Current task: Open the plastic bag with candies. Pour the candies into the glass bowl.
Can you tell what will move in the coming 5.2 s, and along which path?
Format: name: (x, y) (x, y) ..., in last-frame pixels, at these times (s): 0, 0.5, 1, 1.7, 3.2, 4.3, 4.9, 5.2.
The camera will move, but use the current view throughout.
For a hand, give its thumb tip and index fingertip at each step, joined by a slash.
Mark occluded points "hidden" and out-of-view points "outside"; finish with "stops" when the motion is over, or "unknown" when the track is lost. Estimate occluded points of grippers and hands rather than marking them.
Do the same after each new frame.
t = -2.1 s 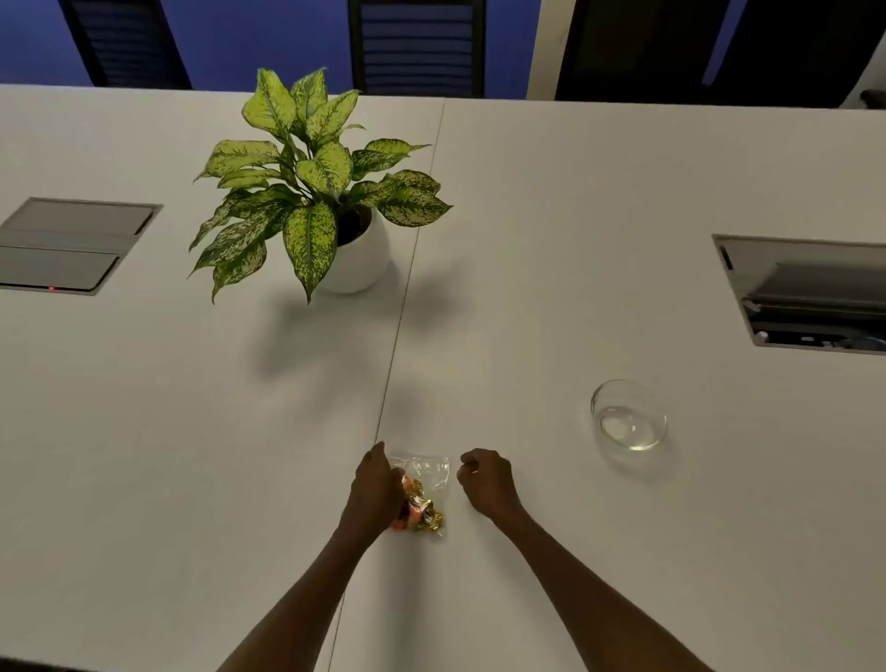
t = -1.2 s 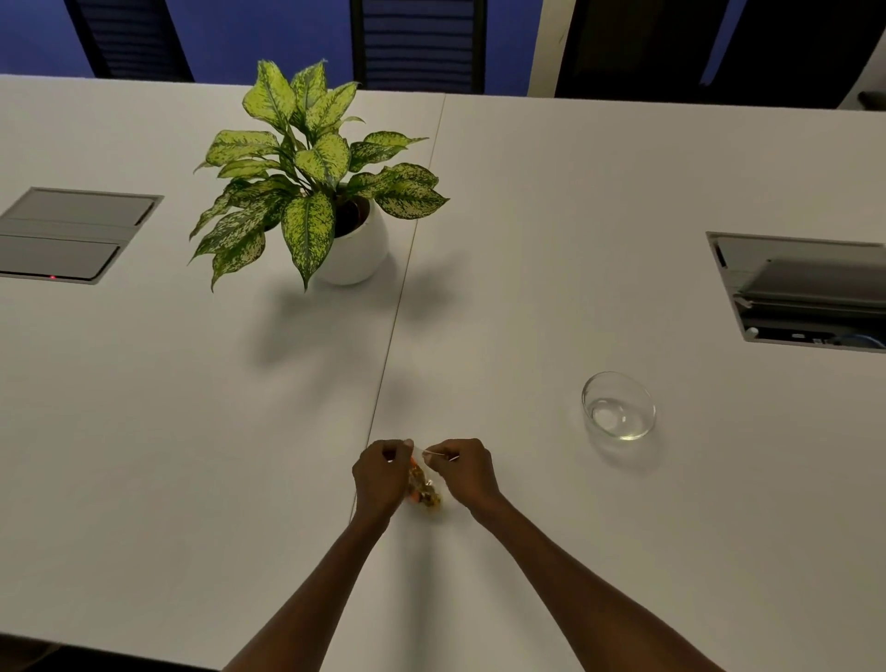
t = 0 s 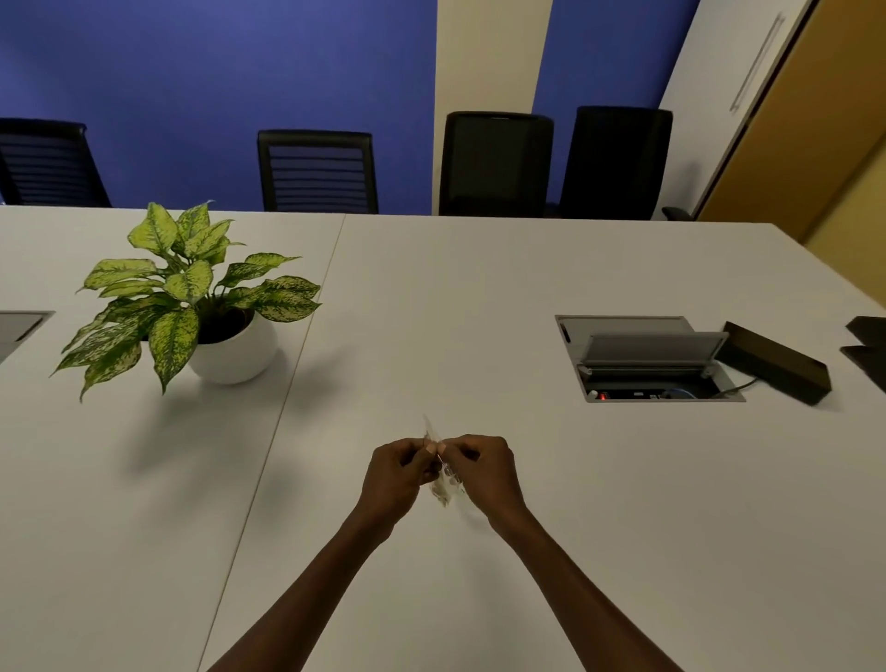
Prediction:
clear plastic zip bag: (438, 464) (460, 454) (460, 438) (467, 424) (433, 444) (462, 479) stops
bunch of wrapped candies: (440, 486) (461, 476) (460, 456) (468, 434) (426, 456) (445, 483) (454, 474) (460, 471)
left hand: (434, 446)/(447, 454) (452, 426)/(464, 440) (454, 411)/(468, 421) (454, 406)/(457, 407) (419, 446)/(431, 462) (436, 481)/(437, 483) (440, 472)/(442, 476) (441, 465)/(443, 471)
right hand: (443, 447)/(436, 454) (464, 432)/(458, 440) (466, 418)/(456, 422) (485, 409)/(482, 415) (441, 429)/(440, 424) (492, 471)/(488, 474) (499, 475)/(492, 476) (501, 476)/(495, 480)

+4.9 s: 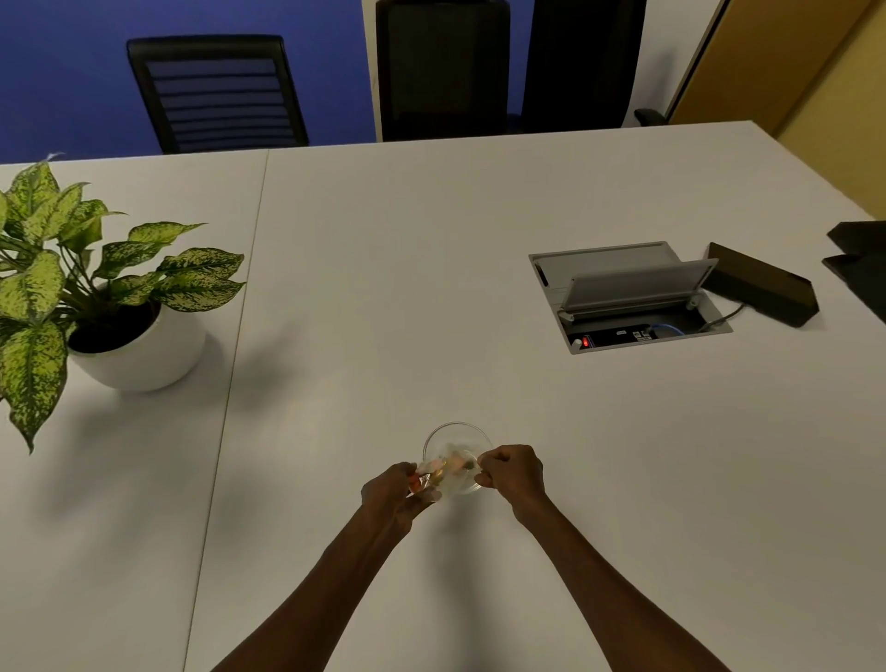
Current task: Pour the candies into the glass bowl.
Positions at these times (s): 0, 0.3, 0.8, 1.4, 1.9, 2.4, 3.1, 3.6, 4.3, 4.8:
clear plastic zip bag: (447, 474) (449, 474) (450, 472) (450, 468) (452, 453) (456, 465) (456, 423) (447, 416) (432, 381) (402, 411)
bunch of wrapped candies: (436, 474) (442, 470) (454, 461) stops
left hand: (419, 473)/(422, 475) (420, 466)/(423, 469) (421, 467)/(419, 464) (419, 461)/(419, 465) (411, 453)/(410, 443) (419, 443)/(426, 442) (420, 445)/(418, 440) (406, 412)/(408, 411) (393, 404)/(400, 398) (356, 419)/(367, 420)
right hand: (486, 465)/(479, 467) (489, 466)/(483, 471) (492, 465)/(486, 471) (489, 460)/(485, 460) (493, 450)/(493, 439) (482, 423)/(478, 434) (483, 429)/(483, 424) (476, 419)/(482, 409) (447, 415)/(457, 386) (427, 423)/(424, 412)

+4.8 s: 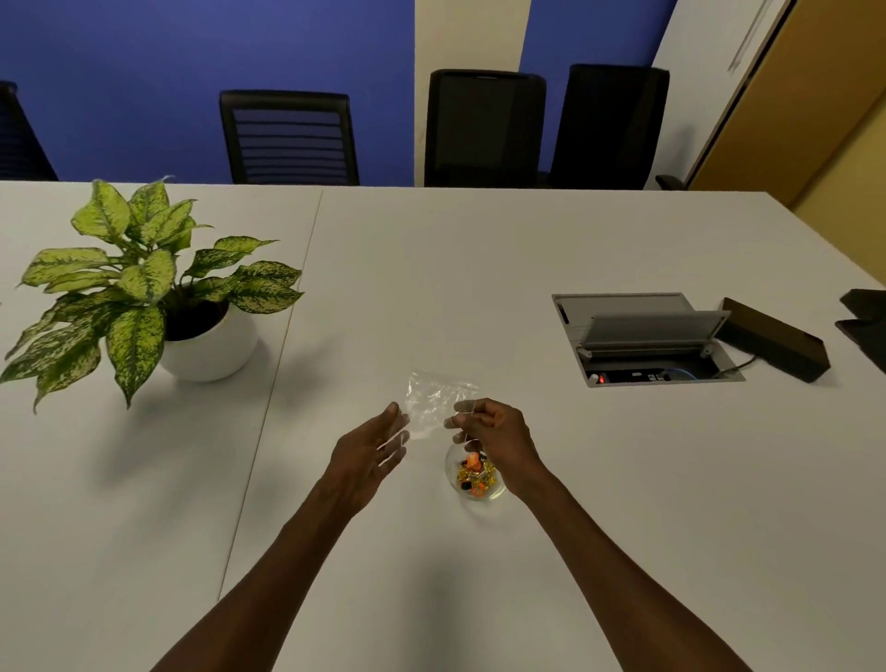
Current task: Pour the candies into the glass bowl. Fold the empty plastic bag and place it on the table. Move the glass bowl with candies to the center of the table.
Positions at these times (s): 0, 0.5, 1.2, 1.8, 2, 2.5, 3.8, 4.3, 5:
clear plastic zip bag: (438, 407) (346, 475) (272, 551) (276, 558) stops
left hand: (398, 410)/(405, 415) (311, 477)/(313, 474) (237, 551)/(241, 549) (241, 575)/(249, 537) (247, 596)/(258, 550) (247, 565)/(253, 552) (422, 474)/(419, 460) (435, 469)/(453, 472) (450, 465)/(454, 464)
right hand: (458, 420)/(457, 411) (377, 480)/(383, 468) (309, 542)/(303, 540) (293, 570)/(300, 525) (294, 592)/(306, 529) (293, 584)/(302, 527) (518, 485)/(520, 474) (505, 470)/(522, 487) (509, 465)/(521, 478)

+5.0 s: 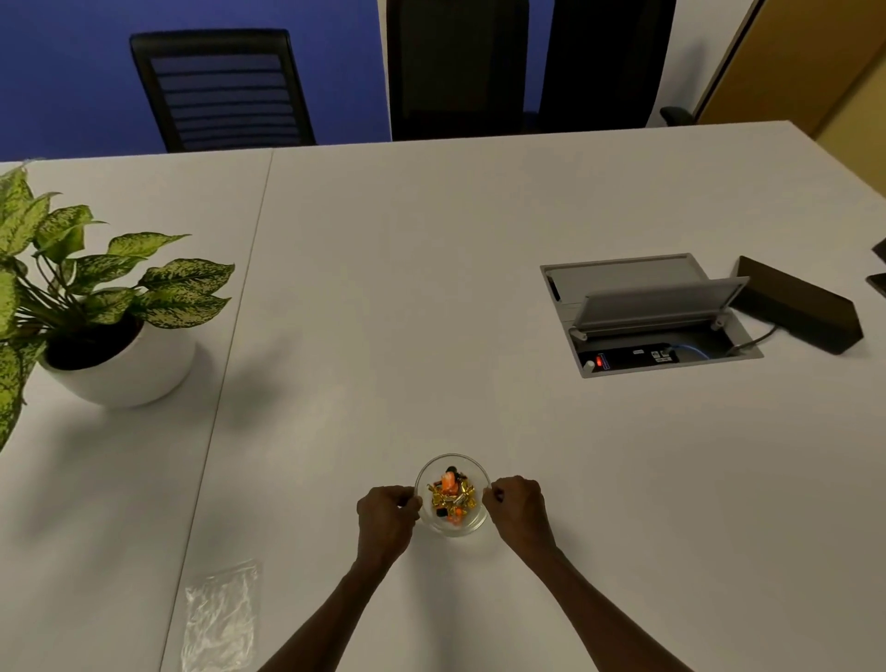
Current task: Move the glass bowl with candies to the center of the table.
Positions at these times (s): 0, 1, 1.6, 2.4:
bunch of wrapped candies: (451, 496) (395, 380) (386, 355) (386, 353)
small glass bowl: (453, 493) (393, 376) (384, 350) (385, 348)
left hand: (418, 498)/(423, 496) (356, 382)/(365, 380) (349, 354)/(358, 355) (352, 348)/(356, 346)
right hand: (490, 489)/(502, 512) (425, 370)/(435, 385) (414, 344)/(421, 358) (410, 341)/(418, 357)

